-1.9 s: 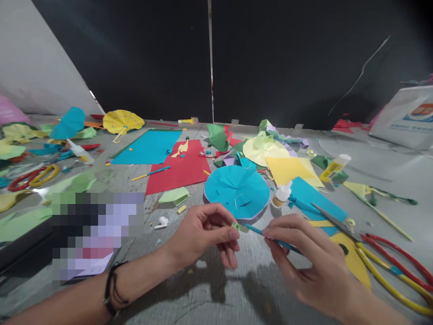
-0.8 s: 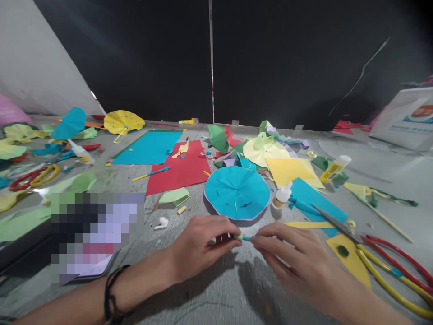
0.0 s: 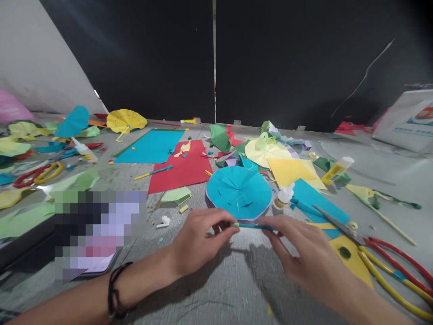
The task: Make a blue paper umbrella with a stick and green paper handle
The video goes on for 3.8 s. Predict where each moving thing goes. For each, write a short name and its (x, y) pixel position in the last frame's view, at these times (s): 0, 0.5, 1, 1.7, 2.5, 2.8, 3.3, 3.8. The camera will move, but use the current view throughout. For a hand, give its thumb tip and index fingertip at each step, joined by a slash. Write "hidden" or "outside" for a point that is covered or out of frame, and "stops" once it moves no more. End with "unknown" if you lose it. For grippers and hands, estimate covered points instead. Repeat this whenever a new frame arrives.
blue paper stick with yellow tip: (260, 227) (270, 254) (266, 258) (259, 265) stops
small light green paper roll: (236, 224) (247, 237) (250, 251) (248, 253) hidden hidden hidden hidden
left hand: (239, 228)/(237, 230) (252, 241)/(246, 238) (258, 259)/(261, 257) (255, 269)/(248, 261) (263, 266)/(251, 264) (261, 273)/(250, 261) (254, 281)/(244, 260) (258, 265)/(245, 256)
right hand: (272, 230)/(259, 226) (260, 248)/(255, 232) (266, 258)/(253, 253) (266, 255)/(251, 255) (261, 260)/(247, 253) (261, 259)/(252, 255) (261, 261)/(244, 250) (263, 257)/(250, 251)

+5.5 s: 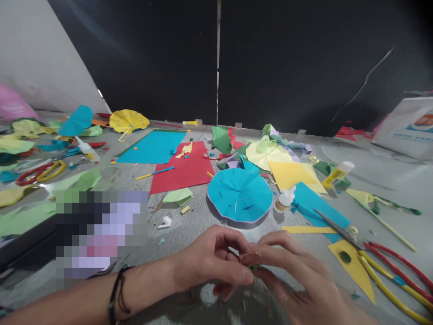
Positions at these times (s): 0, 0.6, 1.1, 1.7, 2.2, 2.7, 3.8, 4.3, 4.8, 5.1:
small light green paper roll: (252, 267) (253, 265) (254, 256) (255, 247) (250, 252) (248, 258) (246, 254) (247, 244) (245, 234) (247, 239)
glue bottle with white nozzle and yellow label: (284, 200) (284, 200) (284, 200) (284, 200) (284, 200) (284, 200) (284, 200) (284, 201) (283, 227) (296, 232)
left hand: (258, 283)/(249, 263) (260, 277)/(248, 264) (259, 265)/(248, 257) (257, 256)/(247, 244) (247, 260)/(250, 263) (246, 259)/(252, 262) (246, 259)/(243, 264) (255, 252)/(245, 245) (251, 239)/(245, 234) (253, 243)/(247, 238)
right hand: (260, 266)/(246, 255) (267, 261)/(253, 254) (264, 262)/(256, 254) (256, 247)/(259, 235) (248, 254)/(249, 235) (249, 249)/(249, 236) (250, 245)/(251, 239) (275, 200)/(279, 198) (280, 224)/(272, 215) (278, 229)/(280, 221)

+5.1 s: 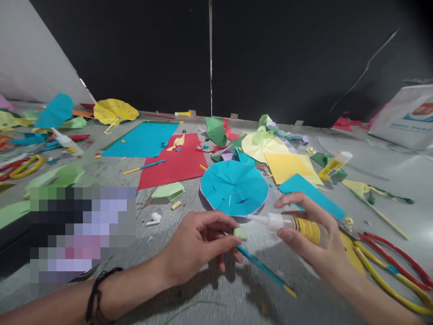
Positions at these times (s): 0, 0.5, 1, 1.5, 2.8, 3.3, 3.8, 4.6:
small light green paper roll: (240, 234) (247, 255) (246, 256) stops
glue bottle with white nozzle and yellow label: (292, 227) (291, 231) (286, 239) (285, 244) (288, 247) (283, 242) (288, 239) (289, 183)
left hand: (246, 239)/(240, 233) (255, 266)/(249, 256) (256, 265)/(248, 255) (257, 266)/(248, 257) (259, 269)/(248, 261) (258, 267)/(247, 257) (257, 263)/(246, 255) (254, 262)/(244, 252)
right hand: (273, 223)/(275, 215) (282, 232)/(274, 240) (266, 241)/(270, 252) (259, 245)/(272, 256) (264, 240)/(294, 268) (267, 233)/(286, 267) (268, 228)/(289, 260) (293, 180)/(287, 177)

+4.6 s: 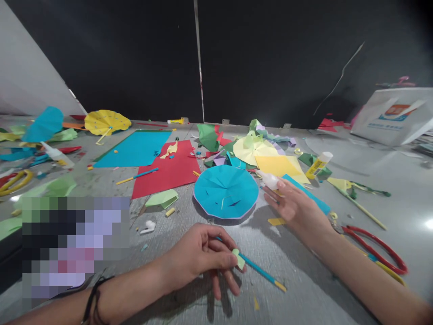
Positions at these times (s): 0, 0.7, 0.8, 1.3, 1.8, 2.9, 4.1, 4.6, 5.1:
small light green paper roll: (238, 258) (238, 258) (238, 258) (238, 259) (234, 241) (235, 248) stops
glue bottle with white nozzle and yellow label: (274, 184) (274, 187) (273, 189) (271, 193) (267, 193) stops
left hand: (243, 260)/(235, 253) (244, 260)/(235, 253) (245, 261)/(235, 254) (243, 259)/(234, 254) (239, 241)/(231, 238) (237, 252)/(235, 245) (236, 250)/(235, 247) (235, 252)/(236, 248) (232, 245)/(234, 243)
right hand: (277, 181)/(273, 179) (264, 193)/(262, 184) (261, 194)/(263, 187) (268, 193)/(273, 178) (241, 259)/(240, 241) (254, 253)/(240, 257) (263, 246)/(240, 258) (257, 249)/(237, 267) (258, 253)/(242, 278)

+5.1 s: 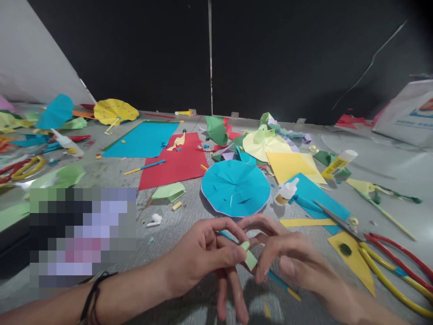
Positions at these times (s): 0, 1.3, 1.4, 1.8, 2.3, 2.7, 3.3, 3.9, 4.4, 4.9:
small light green paper roll: (248, 255) (242, 241) (242, 242) (245, 252) (245, 250) (245, 251) (246, 252) (245, 252) (244, 254) (245, 257)
left hand: (245, 248)/(247, 245) (240, 230)/(242, 235) (240, 232)/(242, 235) (244, 242)/(245, 244) (247, 241)/(244, 242) (247, 242)/(243, 243) (248, 245)/(243, 245) (247, 242)/(244, 242) (246, 245)/(244, 245) (247, 245)/(245, 248)
right hand: (279, 263)/(258, 288) (319, 246)/(276, 235) (320, 241)/(281, 233) (298, 247)/(270, 234) (316, 252)/(271, 209) (285, 239)/(270, 225) (278, 255)/(280, 250) (272, 248)/(257, 222) (268, 222)/(257, 217) (294, 238)/(260, 236)

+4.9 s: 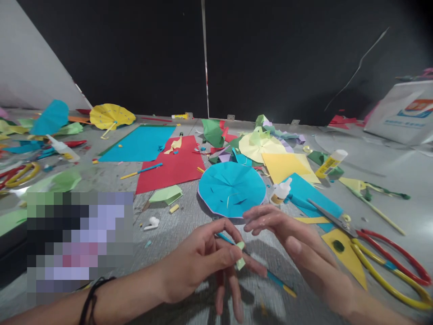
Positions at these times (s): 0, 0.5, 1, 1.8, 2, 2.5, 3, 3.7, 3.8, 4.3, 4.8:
small light green paper roll: (240, 255) (241, 256) (237, 254) (238, 259) (238, 261) (239, 248) (239, 253) (245, 278) (244, 278) (245, 268) (247, 275)
left hand: (242, 244)/(240, 247) (244, 247)/(243, 246) (240, 236)/(242, 240) (244, 249)/(244, 242) (247, 255)/(241, 247) (249, 257)/(242, 251) (248, 265)/(241, 255) (255, 300)/(236, 284) (254, 294)/(238, 282) (256, 288)/(250, 271) (253, 295)/(250, 275)
right hand: (284, 235)/(254, 234) (284, 281)/(256, 227) (265, 320)/(242, 238) outside/(245, 244) (266, 307)/(255, 248) (262, 235)/(251, 232) (273, 248)/(255, 247) (286, 254)/(236, 286) (288, 242)/(240, 281) (301, 208)/(259, 226) (299, 232)/(250, 215)

